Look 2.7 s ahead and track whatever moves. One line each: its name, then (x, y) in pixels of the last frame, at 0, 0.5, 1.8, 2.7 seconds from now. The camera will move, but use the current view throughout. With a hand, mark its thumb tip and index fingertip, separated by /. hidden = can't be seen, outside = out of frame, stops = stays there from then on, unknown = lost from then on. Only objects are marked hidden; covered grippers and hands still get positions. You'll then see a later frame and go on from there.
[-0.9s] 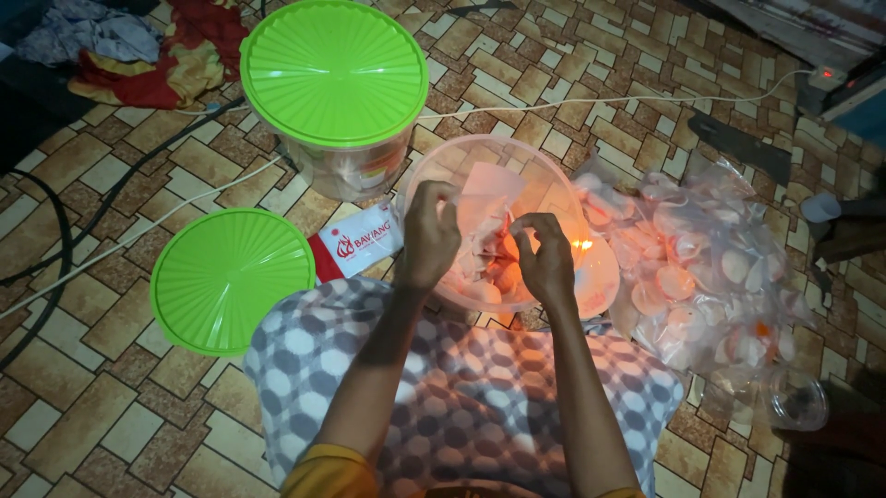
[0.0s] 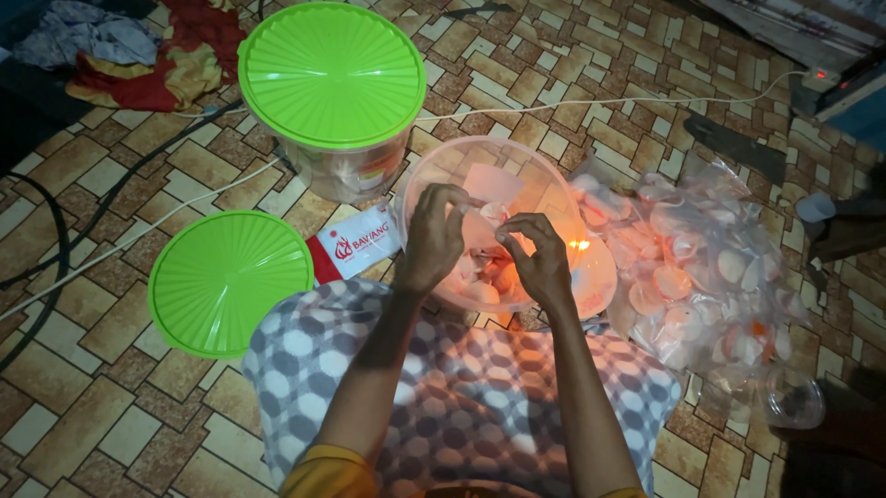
small clear plastic bag of crackers: (482, 230) (483, 230) (480, 228) (490, 255)
left hand: (461, 200)/(465, 205) (460, 210)/(465, 203) (454, 197)/(455, 199) (487, 238)/(488, 232)

